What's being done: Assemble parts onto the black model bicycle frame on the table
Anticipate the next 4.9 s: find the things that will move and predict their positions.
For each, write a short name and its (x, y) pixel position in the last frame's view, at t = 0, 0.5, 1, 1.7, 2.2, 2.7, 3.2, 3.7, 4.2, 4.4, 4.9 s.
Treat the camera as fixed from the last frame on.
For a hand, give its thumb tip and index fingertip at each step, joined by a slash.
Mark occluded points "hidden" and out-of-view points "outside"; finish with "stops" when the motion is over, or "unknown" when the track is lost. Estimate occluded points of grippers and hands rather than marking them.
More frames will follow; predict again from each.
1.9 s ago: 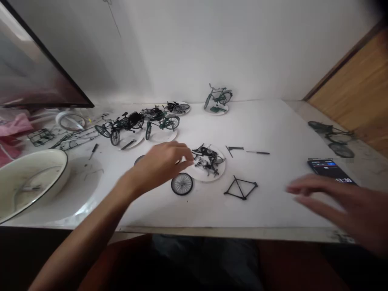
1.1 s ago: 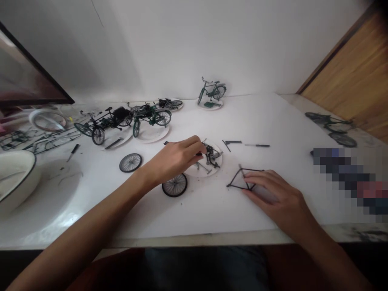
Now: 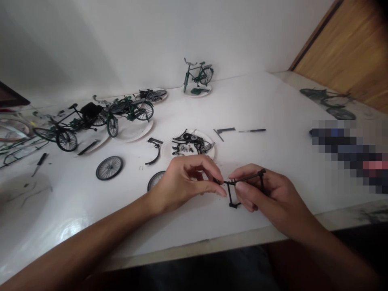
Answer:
black model bicycle frame: (244, 188) (244, 186) (249, 190) (257, 194) (256, 196) (256, 194) (265, 196) (261, 188) (258, 177) (261, 176) (260, 179)
small black bicycle saddle: (217, 182) (217, 182) (221, 186) (226, 197) (226, 198) (224, 195) (232, 198) (233, 195) (228, 177) (229, 181) (227, 181)
left hand: (228, 194)/(220, 183) (225, 187)/(224, 180) (225, 192)/(220, 182) (227, 198)/(227, 193) (227, 200)/(225, 195) (223, 195)/(225, 196) (226, 195)/(230, 204) (228, 196)/(231, 204) (175, 148)/(174, 151) (180, 158)/(181, 163) (182, 157)/(184, 160)
right hand: (237, 181)/(231, 181) (239, 180)/(231, 178) (242, 183)/(235, 183) (241, 179)/(243, 191) (241, 180)/(243, 192) (241, 180)/(243, 191) (241, 177)/(250, 195) (243, 183)/(234, 179) (243, 170)/(223, 169) (244, 173)/(224, 173) (241, 175)/(225, 179)

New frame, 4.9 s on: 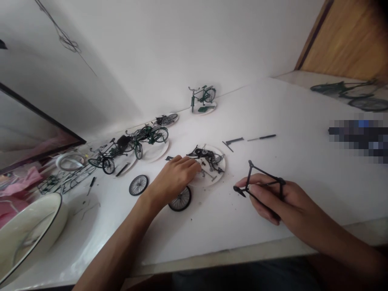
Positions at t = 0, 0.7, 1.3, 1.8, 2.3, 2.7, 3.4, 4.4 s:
black model bicycle frame: (263, 186) (262, 181) (240, 189) (236, 186) (237, 184) (249, 168) (250, 169) (191, 146)
small black bicycle saddle: (239, 191) (238, 186) (239, 172) (237, 168) (241, 166) (256, 153) (255, 154) (187, 131)
small silver rear rack: hidden hidden hidden hidden hidden hidden (212, 151) (165, 157)
left hand: (195, 171)/(198, 174) (196, 158)/(194, 157) (199, 162)/(196, 160) (192, 166)/(196, 167) (200, 173)/(204, 169) (215, 165)/(220, 161) (217, 152)/(218, 153) (166, 158)/(169, 152)
right hand: (250, 184)/(237, 189) (250, 186)/(238, 182) (248, 187)/(237, 188) (255, 199)/(238, 192) (248, 185)/(240, 187) (264, 167)/(260, 167) (263, 166)/(263, 158) (196, 134)/(194, 136)

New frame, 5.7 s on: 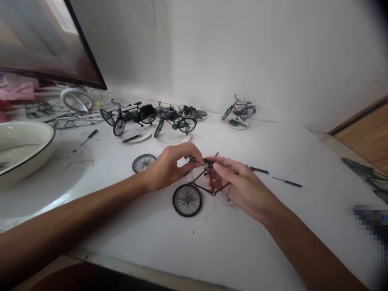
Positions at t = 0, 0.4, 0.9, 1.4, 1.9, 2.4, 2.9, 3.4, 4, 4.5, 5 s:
black model bicycle frame: (209, 181) (214, 185) (233, 170) (256, 157) (251, 160) (252, 161) (245, 161) (245, 160) (250, 154) stops
small black bicycle saddle: (208, 161) (220, 156) (235, 150) (261, 142) (255, 145) (253, 145) (247, 147) (249, 145) (256, 141) stops
small silver rear rack: (195, 160) (207, 158) (221, 155) (248, 143) (244, 146) (242, 146) (235, 148) (237, 146) (244, 140) stops
white plate of small bicycle parts: (219, 183) (219, 183) (219, 183) (220, 179) (226, 178) (233, 176) (229, 182) (236, 185) stops
left hand: (201, 164)/(203, 163) (206, 173)/(207, 174) (201, 165)/(208, 160) (194, 173)/(206, 175) (198, 175)/(201, 175) (193, 171)/(201, 177) (190, 168)/(199, 174) (192, 176)/(203, 185) (197, 178)/(206, 185) (249, 196)/(249, 199) (237, 167)/(239, 160)
right hand: (213, 164)/(205, 160) (208, 171)/(204, 168) (230, 153)/(232, 151) (254, 145)/(261, 143) (250, 147)/(256, 146) (249, 148)/(254, 145) (244, 149)/(247, 146) (244, 148)/(249, 145) (250, 144)/(258, 141) stops

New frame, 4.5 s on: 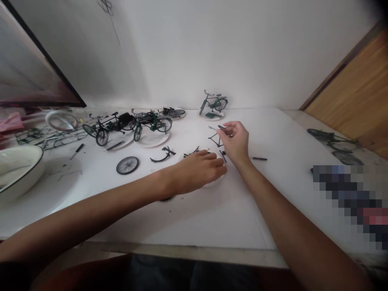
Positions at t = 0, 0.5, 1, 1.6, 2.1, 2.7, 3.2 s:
black model bicycle frame: (219, 138) (219, 139) (218, 140) (214, 138) (194, 151) (187, 159) (184, 160)
small black bicycle saddle: (221, 127) (220, 127) (219, 128) (218, 125) (196, 135) (186, 143) (184, 144)
small silver rear rack: (213, 128) (213, 128) (211, 129) (208, 127) (187, 138) (180, 141) (174, 144)
curved black fender: (161, 158) (161, 158) (161, 158) (164, 148) (177, 145) (168, 151) (172, 149)
left hand: (214, 173)/(216, 175) (196, 150)/(199, 144) (184, 147)/(187, 142) (163, 151)/(169, 145) (173, 155)/(179, 151) (175, 151)/(175, 150) (174, 150)/(175, 151)
right hand: (217, 129)/(223, 125) (217, 130)/(223, 126) (216, 131)/(222, 127) (214, 129)/(220, 126) (192, 139)/(198, 136) (182, 145)/(185, 144) (180, 146)/(183, 146)

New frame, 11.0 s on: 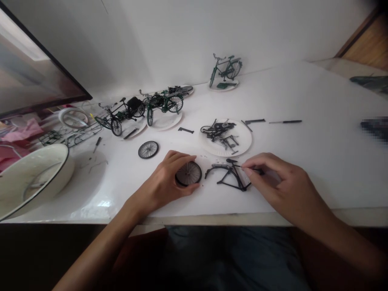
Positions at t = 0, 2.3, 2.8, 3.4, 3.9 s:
black model bicycle frame: (233, 177) (234, 176) (230, 165) stops
small black bicycle saddle: (232, 161) (230, 160) (222, 153) stops
small silver rear rack: (219, 165) (219, 163) (212, 157) stops
curved black fender: (213, 168) (213, 166) (206, 160) stops
right hand: (248, 170)/(245, 171) (243, 191)/(234, 170) (239, 167)/(233, 153) (234, 122)/(225, 124) (238, 115)/(230, 116)

